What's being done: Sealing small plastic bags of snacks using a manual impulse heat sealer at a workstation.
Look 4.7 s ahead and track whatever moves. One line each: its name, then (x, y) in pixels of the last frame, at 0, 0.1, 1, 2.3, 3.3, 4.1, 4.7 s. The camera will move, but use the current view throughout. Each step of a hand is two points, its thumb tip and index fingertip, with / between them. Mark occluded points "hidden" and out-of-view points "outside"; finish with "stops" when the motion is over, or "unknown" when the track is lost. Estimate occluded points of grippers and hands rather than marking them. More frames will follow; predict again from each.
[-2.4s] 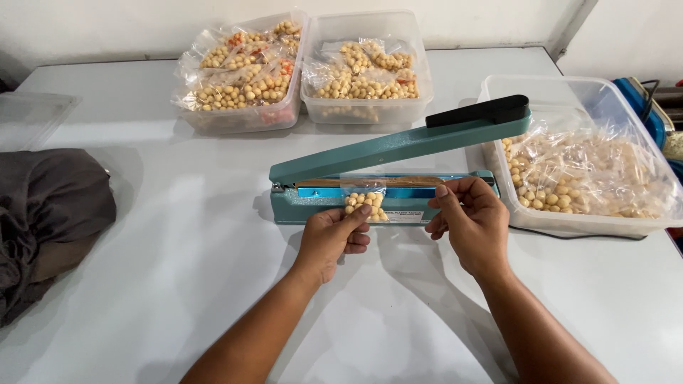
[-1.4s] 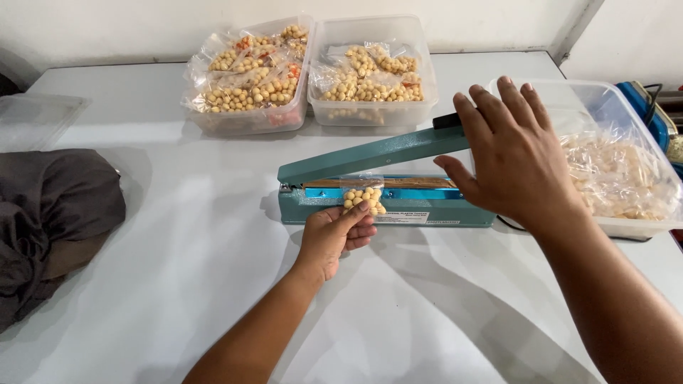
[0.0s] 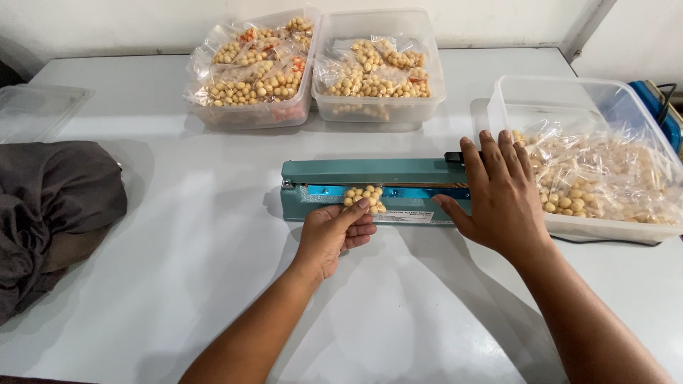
left hand: (367, 199)/(369, 210) (367, 199)/(369, 211) (334, 206)/(347, 165) (348, 214)/(352, 164) (364, 226)/(350, 165) (368, 229)/(350, 167) (372, 231)/(351, 165)
right hand: (438, 196)/(467, 141) (436, 197)/(467, 143) (429, 216)/(468, 149) (433, 213)/(465, 152) stops

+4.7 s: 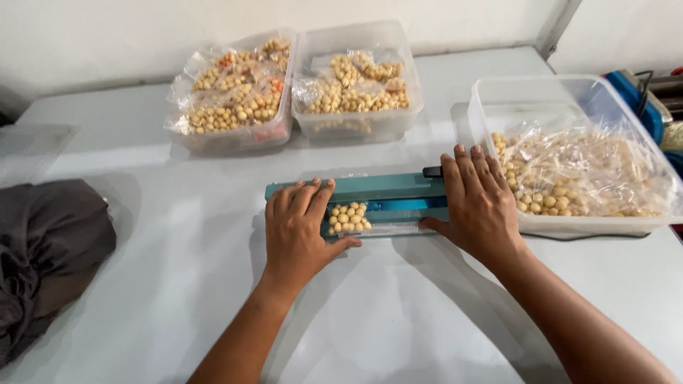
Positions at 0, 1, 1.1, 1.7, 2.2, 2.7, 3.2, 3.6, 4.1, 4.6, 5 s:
teal impulse heat sealer with hinged arm: (382, 189) (380, 165) (380, 163) (389, 159) stops
small clear bag of snack balls: (348, 217) (348, 217) (348, 217) (353, 213) (352, 208) (353, 211) (348, 211) (340, 205) (339, 204) (362, 222) (377, 230)
left hand: (358, 246)/(331, 183) (361, 241)/(315, 179) (360, 240)/(314, 178) (356, 226)/(356, 215) (354, 216)/(350, 202) (356, 221)/(352, 211) (350, 229)/(340, 215) (339, 215)/(332, 207) (340, 221)/(329, 217) (365, 242)/(353, 226) (375, 250)/(368, 240)
right hand: (422, 222)/(444, 158) (406, 178)/(440, 109) (407, 172)/(437, 106) (384, 244)/(385, 229) (380, 253)/(381, 239) (369, 243)/(365, 232) (352, 210)/(351, 227) (349, 188)/(347, 209) (349, 193)/(351, 211) (382, 234)/(377, 230) (376, 254)/(384, 241)

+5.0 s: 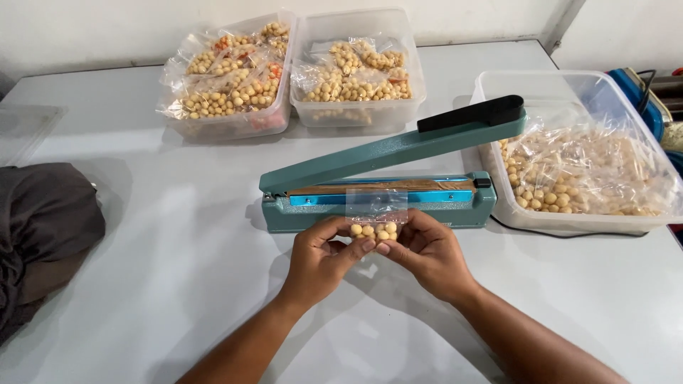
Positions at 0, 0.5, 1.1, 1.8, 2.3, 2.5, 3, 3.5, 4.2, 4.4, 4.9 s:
small clear bag of snack balls: (376, 222) (375, 221) (372, 227) (371, 227) (375, 226) (368, 246) (352, 117) (378, 32) hidden hidden hidden
left hand: (373, 242)/(366, 232) (374, 243)/(368, 229) (371, 241)/(365, 235) (376, 241)/(373, 239) (376, 248)/(366, 223) (356, 227)/(352, 220) (341, 63)/(343, 67) (376, 13)/(358, 10) (436, 261)/(431, 248) (432, 268)/(430, 253) (435, 273)/(435, 253)
right hand: (374, 246)/(383, 233) (380, 241)/(389, 234) (382, 239)/(386, 229) (378, 243)/(385, 236) (381, 241)/(385, 233) (375, 252)/(379, 242) (462, 236)/(456, 225) (487, 229)/(483, 214) (535, 130)/(541, 121) (504, 121)/(530, 126) (525, 100)/(525, 95)

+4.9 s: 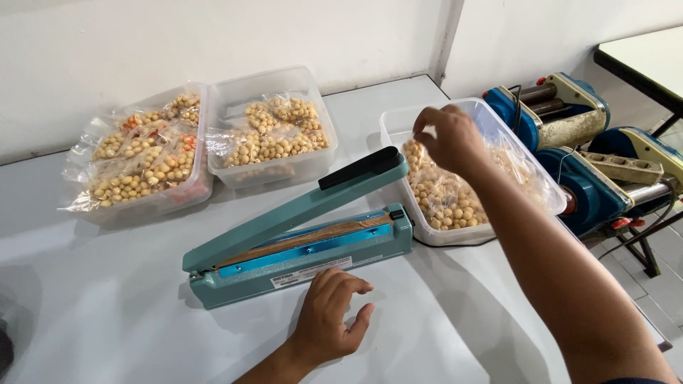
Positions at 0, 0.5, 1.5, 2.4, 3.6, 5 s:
small clear bag of snack balls: (417, 153) (405, 275) (321, 289) (315, 293) (317, 297) (322, 292)
left hand: (374, 311)/(370, 290) (397, 328)/(369, 248) (331, 316)/(313, 285) (326, 309)/(313, 290) (322, 310)/(314, 284) (321, 310)/(316, 289)
right hand: (418, 136)/(417, 131) (412, 247)/(407, 252) (341, 303)/(342, 268) (332, 303)/(344, 289) (328, 324)/(332, 290) (329, 317)/(333, 290)

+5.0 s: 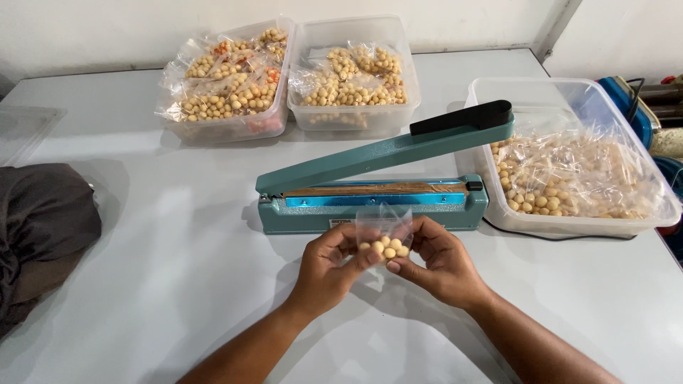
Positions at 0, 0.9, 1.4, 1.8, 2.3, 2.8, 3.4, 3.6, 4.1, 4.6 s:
left hand: (381, 255)/(378, 235) (360, 234)/(366, 231) (360, 232)/(366, 240) (355, 232)/(364, 232) (350, 229)/(359, 229) (351, 231)/(361, 231) (355, 232)/(363, 231) (351, 230)/(361, 232) (349, 229)/(359, 234) (355, 230)/(362, 226)
right hand: (385, 266)/(393, 241) (405, 232)/(407, 232) (409, 229)/(409, 231) (409, 232)/(404, 233) (404, 235)/(401, 227) (408, 228)/(402, 227) stops

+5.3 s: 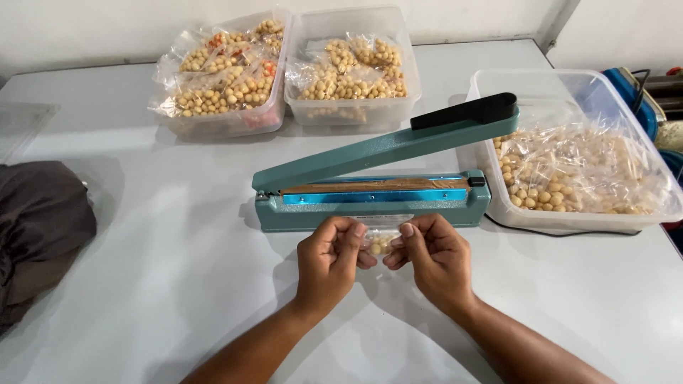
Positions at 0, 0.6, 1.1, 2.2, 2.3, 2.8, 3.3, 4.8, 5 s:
small clear bag of snack balls: (380, 237) (377, 241) (381, 237) (373, 230) (373, 232) (376, 230) (374, 231) (374, 222) (371, 219)
left hand: (357, 228)/(362, 235) (350, 220)/(357, 238) (356, 226)/(353, 218) (343, 220)/(348, 226) (343, 221)/(349, 226) (359, 227)/(359, 223) (352, 221)/(360, 223) (342, 195)/(347, 212) (340, 198)/(346, 209)
right hand: (409, 228)/(401, 234) (406, 224)/(401, 235) (412, 221)/(410, 234) (400, 226)/(394, 221) (402, 223)/(394, 220) (405, 221)/(397, 222) (403, 227)/(397, 220) (400, 192)/(395, 205) (395, 188)/(392, 202)

